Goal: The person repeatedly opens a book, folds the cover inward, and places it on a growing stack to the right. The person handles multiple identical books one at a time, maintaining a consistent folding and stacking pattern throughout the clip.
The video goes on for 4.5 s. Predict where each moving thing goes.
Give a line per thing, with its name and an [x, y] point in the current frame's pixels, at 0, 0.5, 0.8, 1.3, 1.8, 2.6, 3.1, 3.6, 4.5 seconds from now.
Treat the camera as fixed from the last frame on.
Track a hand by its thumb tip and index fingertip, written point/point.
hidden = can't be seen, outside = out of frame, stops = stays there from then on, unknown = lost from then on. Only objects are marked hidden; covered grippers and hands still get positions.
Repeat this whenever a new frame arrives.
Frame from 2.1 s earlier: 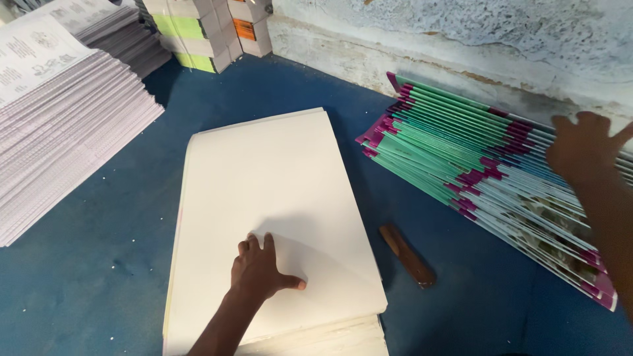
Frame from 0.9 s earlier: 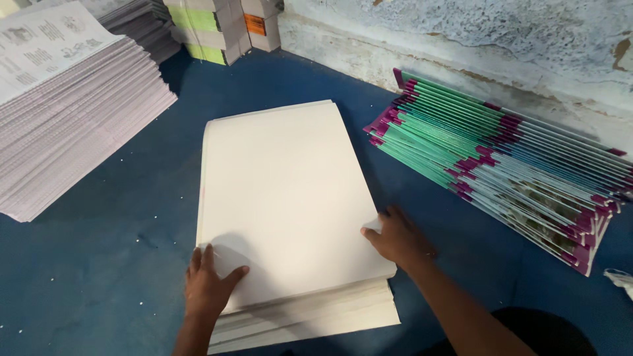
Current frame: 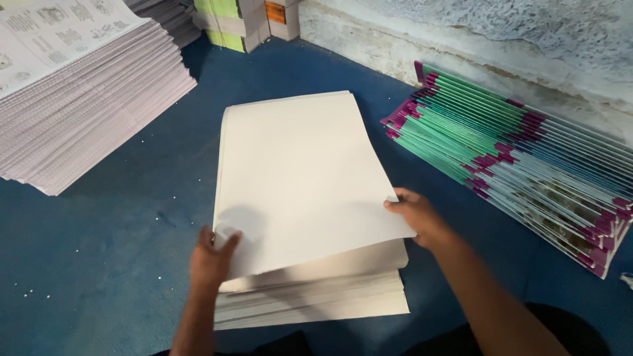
green and blue printed book cover with white inner sheets: [302, 180] [315, 187] [325, 189] [330, 189] [331, 184] [300, 169] [296, 172] [295, 177] [296, 178]
left hand: [241, 235]/[214, 231] [242, 248]/[228, 234] [253, 253]/[237, 233] [274, 253]/[253, 231] [272, 227]/[271, 223] [247, 210]/[251, 214] [236, 215]/[218, 211] [231, 227]/[216, 219] [229, 227]/[218, 220]
right hand: [384, 204]/[380, 195] [397, 208]/[397, 187] [401, 210]/[399, 184] [371, 206]/[376, 179] [329, 224]/[319, 201] [267, 191]/[275, 164] [259, 195]/[271, 167] [250, 203]/[262, 174] [251, 205]/[260, 176]

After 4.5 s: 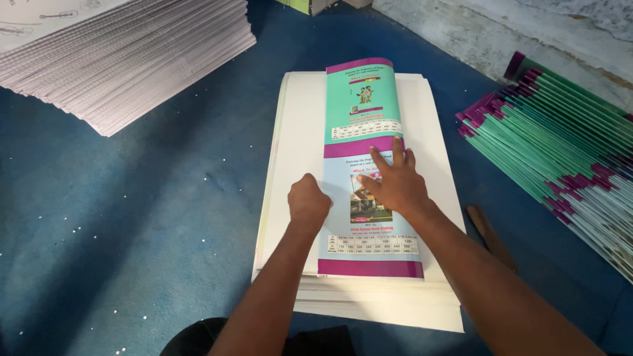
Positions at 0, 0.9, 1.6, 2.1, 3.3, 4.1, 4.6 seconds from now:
green and blue printed book cover with white inner sheets: [366, 158] [364, 155] [360, 153] [363, 150] [361, 152] [363, 151] [362, 144]
brown wooden creasing block: [491, 238] [491, 238] [489, 234] [488, 231] [407, 177] [399, 107] [396, 76]
left hand: [327, 202]/[316, 192] [361, 203]/[341, 185] [357, 210]/[355, 174] [366, 213]/[357, 171] [366, 216]/[355, 174] [367, 214]/[357, 170] [365, 205]/[355, 166]
right hand: [359, 182]/[372, 149] [357, 184]/[370, 155] [395, 179]/[395, 165] [478, 230]/[489, 223] [408, 185]/[395, 169] [402, 117]/[397, 97] [399, 83]/[396, 66]

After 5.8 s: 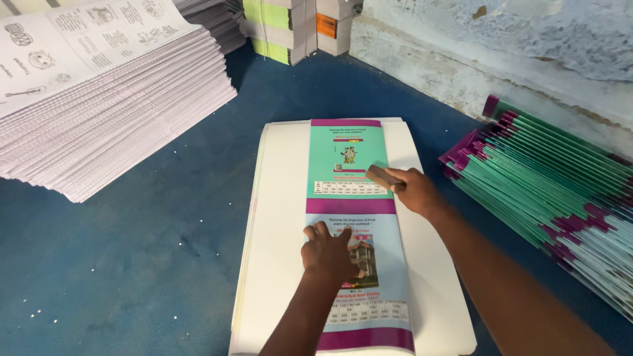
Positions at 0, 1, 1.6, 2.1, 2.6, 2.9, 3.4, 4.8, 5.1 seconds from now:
green and blue printed book cover with white inner sheets: [351, 208] [354, 213] [355, 213] [356, 214] [360, 220] [381, 231] [415, 225] outside outside
brown wooden creasing block: [391, 182] [409, 288] [421, 341] [471, 274] [480, 298] [493, 305] stops
left hand: [358, 278]/[346, 228] [361, 280]/[348, 228] [361, 280]/[348, 228] [363, 278]/[347, 229] [368, 284]/[351, 237] [397, 292]/[371, 244] [416, 289]/[375, 230] [430, 305]/[401, 245] [431, 305]/[402, 246]
right hand: [392, 186]/[384, 166] [421, 296]/[398, 276] [438, 345]/[406, 331] [474, 282]/[468, 257] [476, 276]/[481, 258] [449, 259]/[462, 238] [463, 234]/[462, 219] outside outside

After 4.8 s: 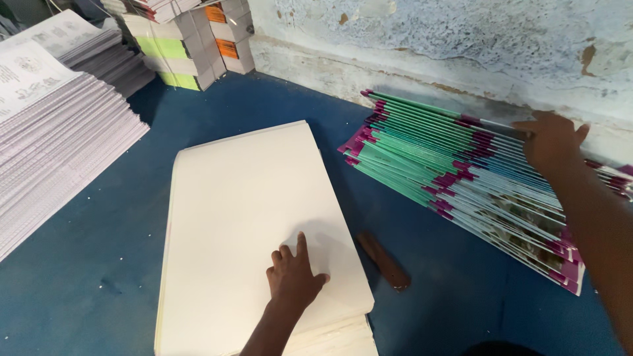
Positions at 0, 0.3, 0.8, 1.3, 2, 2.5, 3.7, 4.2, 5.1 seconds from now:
green and blue printed book cover with white inner sheets: [500, 129] [490, 127] [465, 124] stops
green and blue printed book cover with white inner sheets: [257, 232] [257, 232] [257, 232] [259, 240] [260, 233] [265, 225] [292, 229] [279, 221] [266, 215]
left hand: [327, 281]/[297, 234] [329, 280]/[298, 236] [316, 287]/[298, 247] [307, 299]/[295, 265] [272, 274]/[262, 251] [180, 283]/[152, 274] [224, 290]/[218, 265] [234, 245]/[247, 264] [226, 265]/[223, 264]
right hand: [528, 136]/[514, 124] [525, 141]/[525, 106] [414, 179]/[427, 159] [340, 251]/[356, 245] [336, 245]/[336, 229] [358, 237]/[357, 220] [298, 263]/[294, 232] [258, 290]/[250, 263] [256, 241]/[265, 202]

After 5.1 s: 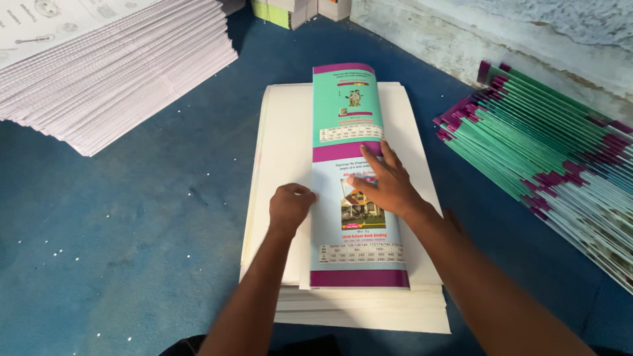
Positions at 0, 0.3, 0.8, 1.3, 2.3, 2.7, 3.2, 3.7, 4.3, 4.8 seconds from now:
brown wooden creasing block: [457, 227] [457, 227] [457, 227] [457, 227] [457, 227] [457, 227] [457, 227] [472, 236] [412, 194] [398, 185]
left hand: [315, 198]/[307, 197] [317, 209]/[295, 195] [313, 209]/[294, 190] [311, 209]/[293, 190] [340, 225]/[325, 196] [342, 221]/[346, 189] [352, 223]/[346, 186] stops
right hand: [351, 182]/[364, 148] [346, 187]/[359, 153] [342, 189]/[355, 153] [341, 190]/[354, 155] [341, 193]/[355, 162] [345, 192]/[357, 160] [435, 185]/[427, 171] [459, 236]/[467, 227] [415, 202]/[401, 179] [406, 193]/[386, 175]

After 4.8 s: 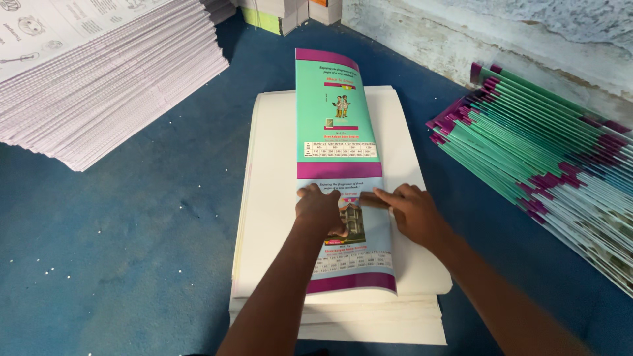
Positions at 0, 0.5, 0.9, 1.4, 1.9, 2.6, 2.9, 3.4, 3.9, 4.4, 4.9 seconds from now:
brown wooden creasing block: [386, 202] [373, 148] [365, 117] [365, 94] [363, 100] [372, 150] [379, 170] [386, 181] [395, 223] [405, 262] [412, 285]
left hand: [343, 238]/[334, 198] [342, 235]/[335, 195] [340, 228]/[332, 191] [340, 227]/[331, 189] [340, 229]/[329, 189] [340, 230]/[333, 192] [340, 235]/[333, 192] [343, 229]/[331, 186] stops
right hand: [395, 208]/[374, 191] [379, 159]/[364, 139] [373, 129]/[364, 108] [369, 101]/[369, 81] [364, 108]/[361, 90] [377, 156]/[365, 139] [383, 177]/[370, 156] [391, 187]/[376, 166] [400, 227]/[382, 207] [413, 263]/[390, 248] [420, 281]/[395, 270]

